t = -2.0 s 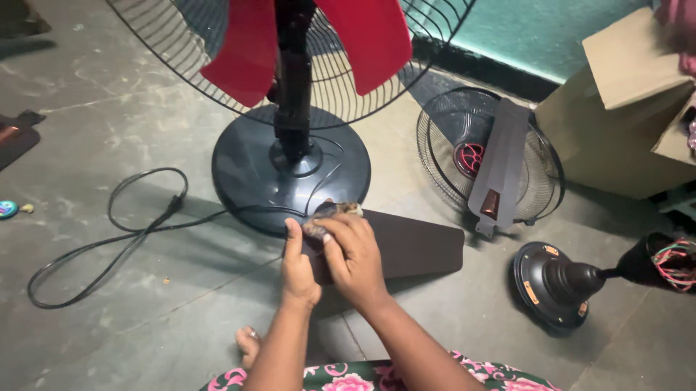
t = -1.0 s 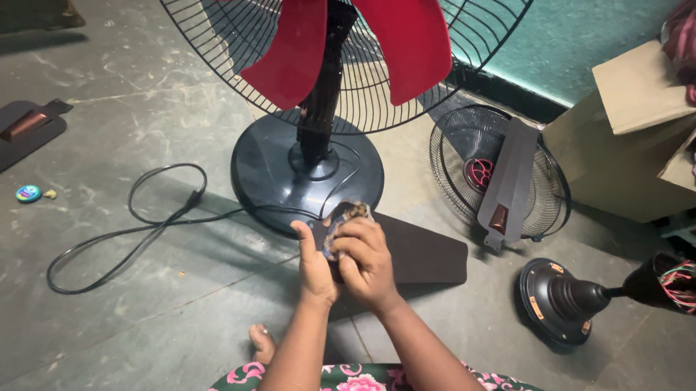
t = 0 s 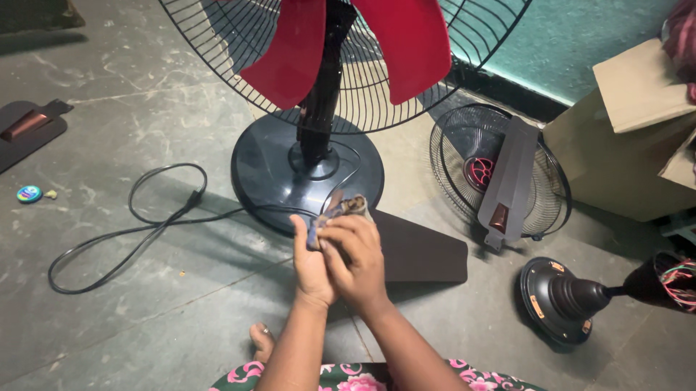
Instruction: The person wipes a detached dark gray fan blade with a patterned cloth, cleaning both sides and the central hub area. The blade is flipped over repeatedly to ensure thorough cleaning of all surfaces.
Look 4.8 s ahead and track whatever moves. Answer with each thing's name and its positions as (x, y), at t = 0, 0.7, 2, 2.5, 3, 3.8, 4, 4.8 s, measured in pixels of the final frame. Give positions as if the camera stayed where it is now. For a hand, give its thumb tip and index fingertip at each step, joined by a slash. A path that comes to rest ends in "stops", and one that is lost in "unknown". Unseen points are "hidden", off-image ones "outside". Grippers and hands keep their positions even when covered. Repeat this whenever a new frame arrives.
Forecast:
patterned cloth: (339, 214) (430, 250) (454, 247) (453, 262) (479, 270) stops
left hand: (291, 215)/(339, 198) (317, 217)/(336, 192) (328, 219)/(330, 220) (321, 217)/(326, 216) stops
right hand: (325, 243)/(324, 232) (424, 266)/(420, 246) (451, 246)/(462, 236) (445, 271)/(451, 256) (485, 268)/(485, 260) (461, 265)/(469, 268) stops

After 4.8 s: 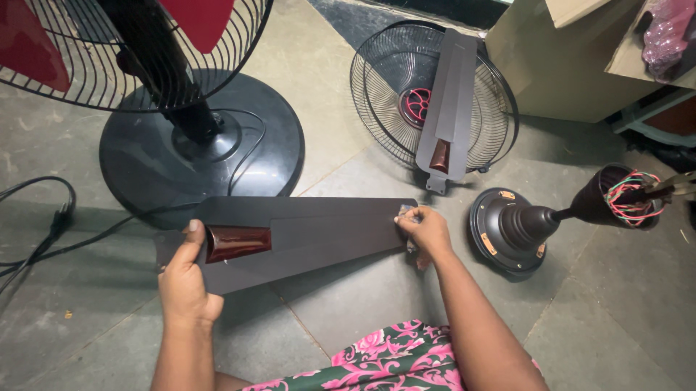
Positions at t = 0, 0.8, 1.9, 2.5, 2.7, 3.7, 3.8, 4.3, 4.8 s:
dark gray fan blade with copper trim: (296, 238) (295, 238) (296, 237) (303, 235) (303, 236) (285, 242) (280, 241) (280, 245) (298, 240)
patterned cloth: (411, 228) (410, 228) (411, 204) (276, 204) (221, 206) (231, 265) (278, 244) (352, 215) (207, 221)
left hand: (193, 223)/(198, 222) (192, 225)/(198, 224) (190, 224)/(200, 225) (193, 222)/(208, 217) (165, 227)/(206, 212) (121, 245)/(189, 195) (124, 243)/(188, 196) (125, 242)/(193, 196) (128, 251)/(207, 204)
right hand: (397, 220)/(407, 220) (397, 221)/(407, 221) (401, 207)/(415, 194) (268, 243)/(264, 208) (217, 252)/(208, 219) (254, 289)/(231, 276) (291, 265)/(275, 255) (336, 229)/(341, 204) (214, 264)/(197, 245)

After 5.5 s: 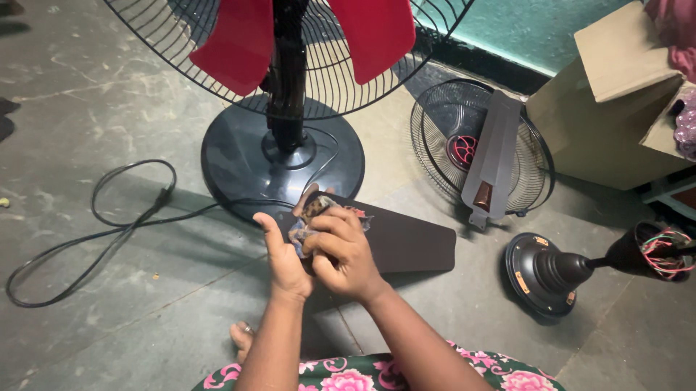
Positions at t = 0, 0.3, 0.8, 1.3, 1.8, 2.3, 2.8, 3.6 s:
dark gray fan blade with copper trim: (376, 238) (381, 242) (375, 242) (372, 243) (365, 243) (365, 246) (347, 248) (430, 215)
patterned cloth: (318, 219) (329, 196) (428, 230) (444, 244) (441, 249) (423, 253) (446, 263) (503, 293)
left hand: (256, 216)/(315, 192) (302, 214)/(312, 192) (316, 220)/(317, 191) (310, 218)/(311, 197) (297, 218)/(295, 203) (296, 214)/(298, 200) (261, 215)/(281, 220) (342, 267)/(338, 244)
right hand: (319, 253)/(309, 246) (328, 221)/(324, 197) (425, 235)/(435, 217) (444, 241)/(456, 232) (425, 247)/(440, 235) (424, 273)/(417, 252) (451, 274)/(446, 270) (462, 233)/(462, 219)

